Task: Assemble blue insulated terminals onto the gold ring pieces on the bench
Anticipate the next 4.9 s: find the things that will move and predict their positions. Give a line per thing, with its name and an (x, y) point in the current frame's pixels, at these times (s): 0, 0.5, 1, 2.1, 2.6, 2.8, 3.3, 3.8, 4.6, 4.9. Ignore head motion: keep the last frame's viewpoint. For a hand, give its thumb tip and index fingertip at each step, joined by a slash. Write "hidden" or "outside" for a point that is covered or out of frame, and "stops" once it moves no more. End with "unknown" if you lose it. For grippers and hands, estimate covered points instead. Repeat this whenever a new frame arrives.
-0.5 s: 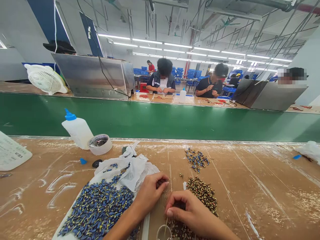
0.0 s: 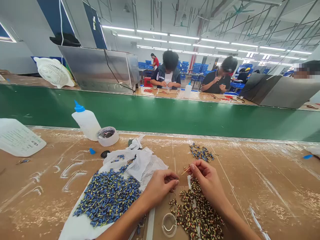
thin wooden glue stick: (184, 173) (181, 176) (180, 178) (181, 187) (177, 199) (175, 204) (170, 218) stops
small gold and dark ring piece: (186, 168) (186, 168) (186, 168) (186, 168) (186, 168) (186, 168) (186, 168) (187, 165) (186, 159) (186, 157)
left hand: (178, 182)/(181, 182) (177, 184)/(181, 186) (178, 184)/(181, 186) (177, 184)/(181, 187) (176, 181)/(178, 182) (177, 180)/(178, 182) (177, 180)/(178, 181) (177, 180)/(178, 180) (179, 177)/(176, 176) unknown
right hand: (191, 166)/(189, 171) (186, 172)/(185, 175) (184, 175)/(182, 178) (185, 184)/(184, 188) (168, 224)/(163, 217) (184, 182)/(180, 178) (207, 157)/(203, 158) (188, 167)/(184, 166) (191, 153)/(187, 155) (186, 158)/(185, 159)

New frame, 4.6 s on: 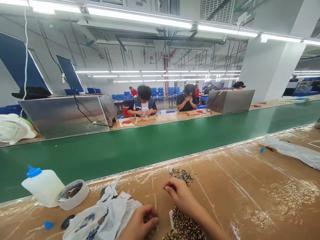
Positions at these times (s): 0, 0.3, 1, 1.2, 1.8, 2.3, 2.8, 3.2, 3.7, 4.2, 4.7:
small blue and yellow terminal: hidden hidden hidden hidden (155, 213) (155, 214) (156, 215) (155, 214) (156, 220) (157, 223) (154, 212)
small gold and dark ring piece: (164, 196) (163, 194) (158, 202) (160, 199) (163, 195) (155, 210) (155, 211) (155, 211) (157, 216) (156, 219) (154, 209)
right hand: (167, 188)/(164, 191) (164, 196)/(163, 196) (159, 204)/(160, 203) (159, 201)/(161, 200) (167, 196)/(167, 194) (158, 212)/(158, 210) (159, 214)/(157, 215) (158, 214)/(157, 215) (158, 218)/(159, 222) (156, 221)/(160, 224) (155, 211)/(157, 211)

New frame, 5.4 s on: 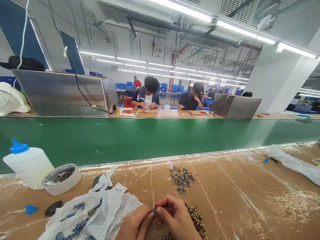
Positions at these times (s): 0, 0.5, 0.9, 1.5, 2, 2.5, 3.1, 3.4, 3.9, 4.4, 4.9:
small blue and yellow terminal: (154, 211) (153, 213) (154, 217) (154, 213) (153, 214) (154, 217) (153, 216) (154, 215) (155, 219) (154, 221) hidden
small gold and dark ring piece: (155, 208) (155, 210) (155, 214) (156, 210) (155, 211) (155, 214) (155, 213) (156, 213) (156, 216) (156, 218) hidden
right hand: (157, 209)/(157, 210) (156, 211)/(159, 216) (157, 217)/(160, 222) (155, 213)/(158, 215) (155, 213)/(158, 215) (154, 217)/(159, 221) (155, 214)/(158, 220) (157, 213)/(158, 218) (156, 217)/(159, 228) (157, 218)/(159, 226) (185, 174)/(184, 177)

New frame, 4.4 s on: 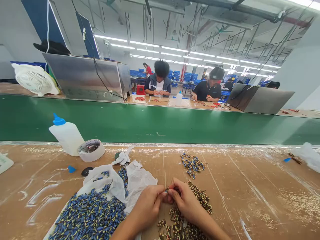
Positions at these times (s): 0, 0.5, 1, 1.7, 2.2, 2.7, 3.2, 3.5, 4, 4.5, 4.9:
crumpled white plastic bag: (125, 185) (128, 178) (127, 179) (127, 181) (127, 185) stops
left hand: (167, 193)/(168, 205) (120, 170)/(122, 169) unknown
right hand: (168, 189)/(170, 196) (195, 159)/(193, 161) (200, 156)/(198, 156) (197, 159)/(193, 160) (182, 170)/(180, 172) (172, 183)/(169, 187) (170, 188)/(167, 189) (170, 188)/(167, 192) (171, 191)/(168, 194) (168, 210)/(165, 209) outside

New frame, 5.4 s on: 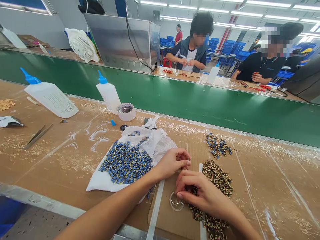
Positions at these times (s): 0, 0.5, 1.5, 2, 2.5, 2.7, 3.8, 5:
thin wooden glue stick: (178, 199) (196, 159) (194, 161) (195, 161) (175, 197) stops
small blue and yellow terminal: hidden hidden hidden hidden hidden hidden (190, 158) (190, 164)
small gold and dark ring piece: hidden hidden hidden hidden hidden hidden (200, 156) (193, 162)
left hand: (192, 164)/(192, 162) (194, 167)/(192, 166) (194, 168)/(192, 167) (193, 168)/(192, 167) (191, 167)/(192, 167) (192, 167)/(192, 166) (191, 160)/(194, 161) (186, 164)/(188, 169)
right hand: (179, 194)/(180, 200) (206, 157)/(204, 157) (199, 160)/(197, 162) (203, 161)/(201, 162) (179, 194)/(176, 196) (201, 169)/(194, 164) (201, 156)/(199, 155) (193, 164)/(193, 168)

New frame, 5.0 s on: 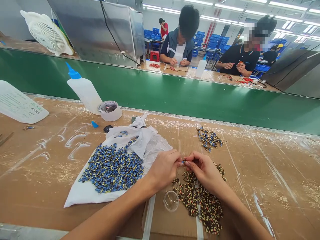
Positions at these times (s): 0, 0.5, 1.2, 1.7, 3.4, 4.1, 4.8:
small blue and yellow terminal: (182, 162) (182, 162) (182, 155) (181, 158) hidden hidden hidden
small gold and dark ring piece: (185, 160) (184, 159) (185, 153) (183, 158) hidden hidden hidden
left hand: (179, 162)/(180, 167) (181, 162)/(180, 167) (181, 156)/(178, 165) (179, 162)/(181, 170) (121, 140)/(121, 144) (180, 168)/(181, 166) (180, 165)/(178, 163)
right hand: (186, 162)/(186, 166) (187, 161)/(185, 166) (186, 156)/(186, 159) (184, 160)/(185, 166) (213, 135)/(208, 137) (199, 154)/(194, 157) (168, 199)/(166, 197)

